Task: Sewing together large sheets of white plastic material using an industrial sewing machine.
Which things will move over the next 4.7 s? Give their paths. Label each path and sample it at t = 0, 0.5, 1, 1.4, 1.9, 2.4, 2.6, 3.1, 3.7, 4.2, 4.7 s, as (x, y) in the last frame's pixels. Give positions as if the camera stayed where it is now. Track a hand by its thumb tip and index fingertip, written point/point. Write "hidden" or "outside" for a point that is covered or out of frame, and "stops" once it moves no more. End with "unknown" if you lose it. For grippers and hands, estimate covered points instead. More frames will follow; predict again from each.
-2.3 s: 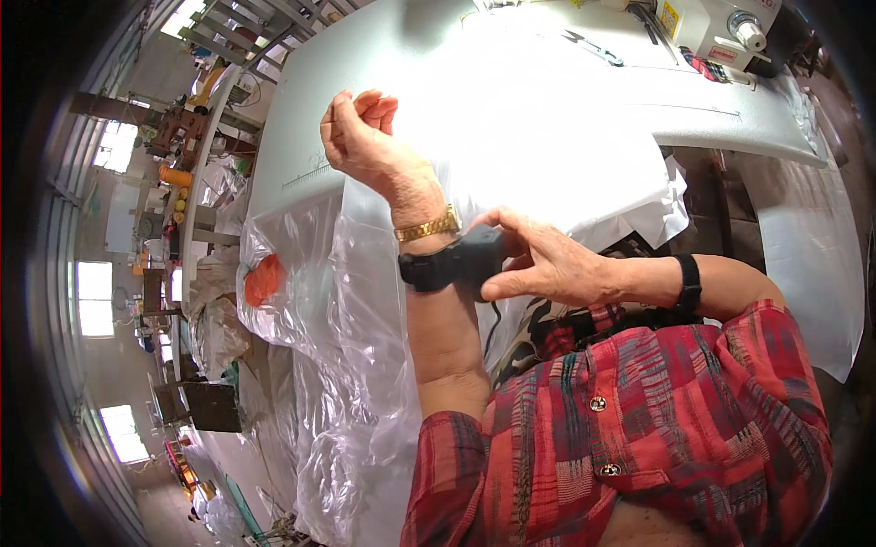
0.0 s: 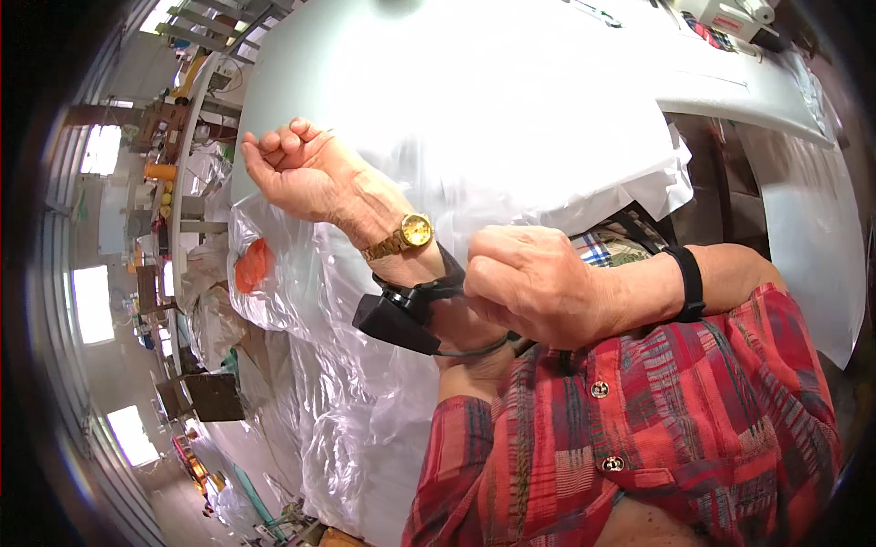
left hand: (243, 146)/(252, 138) (234, 167)/(240, 174) (237, 165)/(241, 154) (235, 168)/(239, 161) (234, 170)/(234, 165) (245, 152)/(243, 146) (260, 133)/(259, 127) (306, 93)/(314, 91) (300, 74)/(301, 69) (241, 115)/(246, 111) (286, 110)/(295, 105)
right hand: (482, 303)/(490, 294) (479, 312)/(476, 296) (473, 307)/(469, 293) (484, 297)/(479, 282) (487, 296)/(494, 280) (467, 258)/(459, 251) (460, 254)/(457, 248) (466, 241)/(444, 237) (447, 260)/(451, 230) (446, 272)/(450, 237) (491, 184)/(485, 126)

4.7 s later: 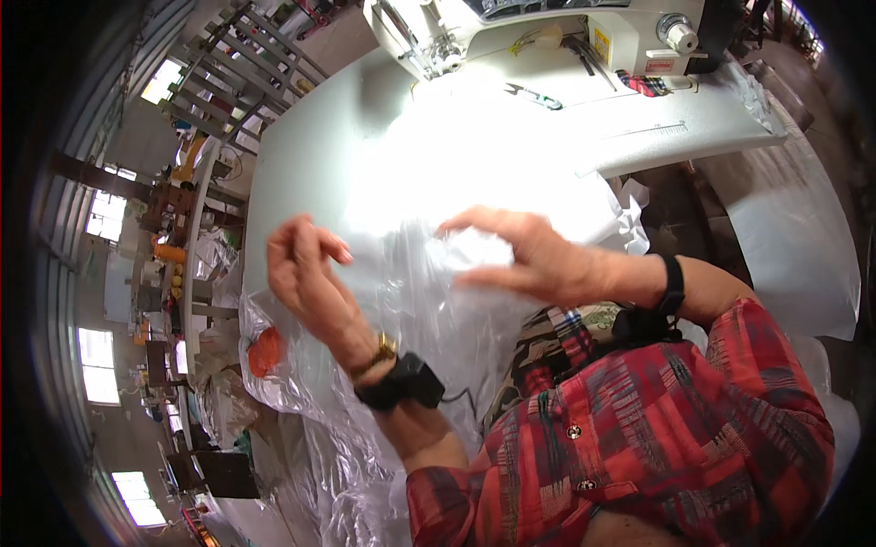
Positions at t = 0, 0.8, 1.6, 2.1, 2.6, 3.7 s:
white plastic sheet with clear liner: (458, 239) (455, 271) (488, 251) (349, 258) (337, 230) (374, 281)
left hand: (298, 229)/(305, 224) (462, 407)/(399, 401) (447, 391)/(435, 385) (247, 365)/(230, 365) (218, 315)/(204, 295) (368, 426)/(371, 426)
right hand: (461, 281)/(453, 232) (607, 249)/(605, 244) (677, 214)/(652, 185) (611, 279)/(566, 244) (457, 315)/(456, 323) (527, 327)/(505, 306)

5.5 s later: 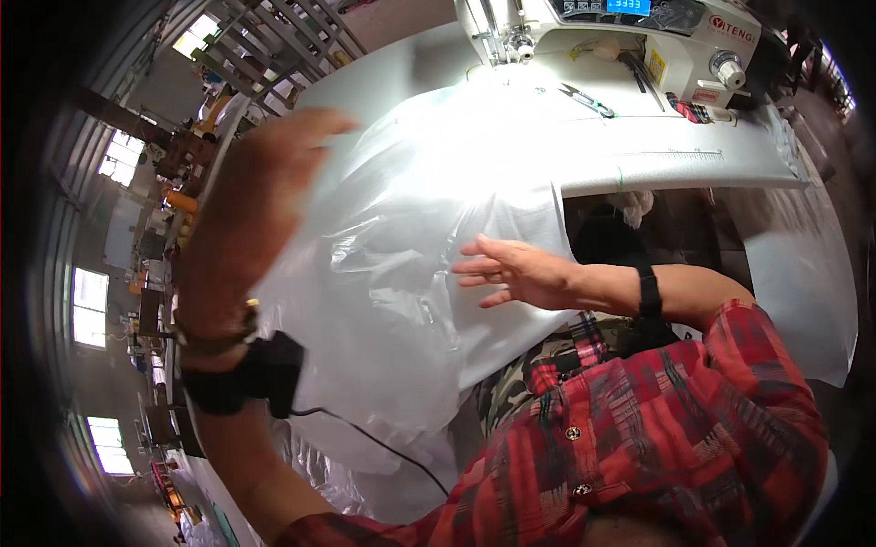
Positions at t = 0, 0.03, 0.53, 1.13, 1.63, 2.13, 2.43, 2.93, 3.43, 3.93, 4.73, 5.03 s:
white plastic sheet with clear liner: (411, 260) (411, 260) (411, 260) (408, 253) (411, 270) (413, 267) (409, 257) (391, 209) (400, 247) (408, 224) (399, 199) (383, 218)
left hand: (291, 178)/(314, 144) (332, 167)/(365, 140) (435, 276)/(435, 269) (485, 267)/(476, 260) (507, 270)/(505, 268) (537, 270)/(537, 268) (524, 273)/(524, 273) (453, 246)/(451, 244) (512, 297)/(511, 289) (503, 288)/(514, 267) (497, 129)/(498, 135) (481, 156)/(469, 132)
right hand: (477, 252)/(463, 263) (469, 249)/(455, 262) (470, 335)/(469, 340) (503, 299)/(509, 302) (531, 309)/(524, 287) (549, 304)/(556, 306) (540, 339)/(549, 334) (417, 264)/(409, 254) (532, 231)/(537, 224) (508, 141)/(517, 123) (513, 134)/(514, 123) (516, 136)/(508, 111)

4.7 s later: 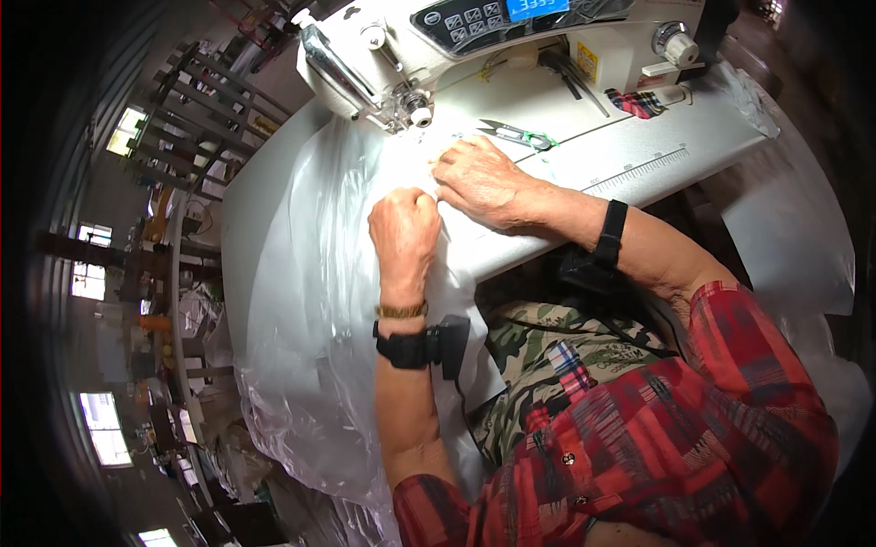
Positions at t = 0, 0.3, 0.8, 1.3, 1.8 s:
white plastic sheet with clear liner: (349, 301) (342, 323) (366, 326) (375, 329) (375, 336)
left hand: (423, 198)/(427, 200) (413, 247)/(393, 218) (454, 394)/(401, 388) (356, 442)/(352, 441) (415, 436)/(380, 418)
right hand: (442, 194)/(440, 179) (446, 196)/(431, 167) (483, 301)/(475, 291) (514, 377)/(521, 389) (506, 310)/(502, 310)

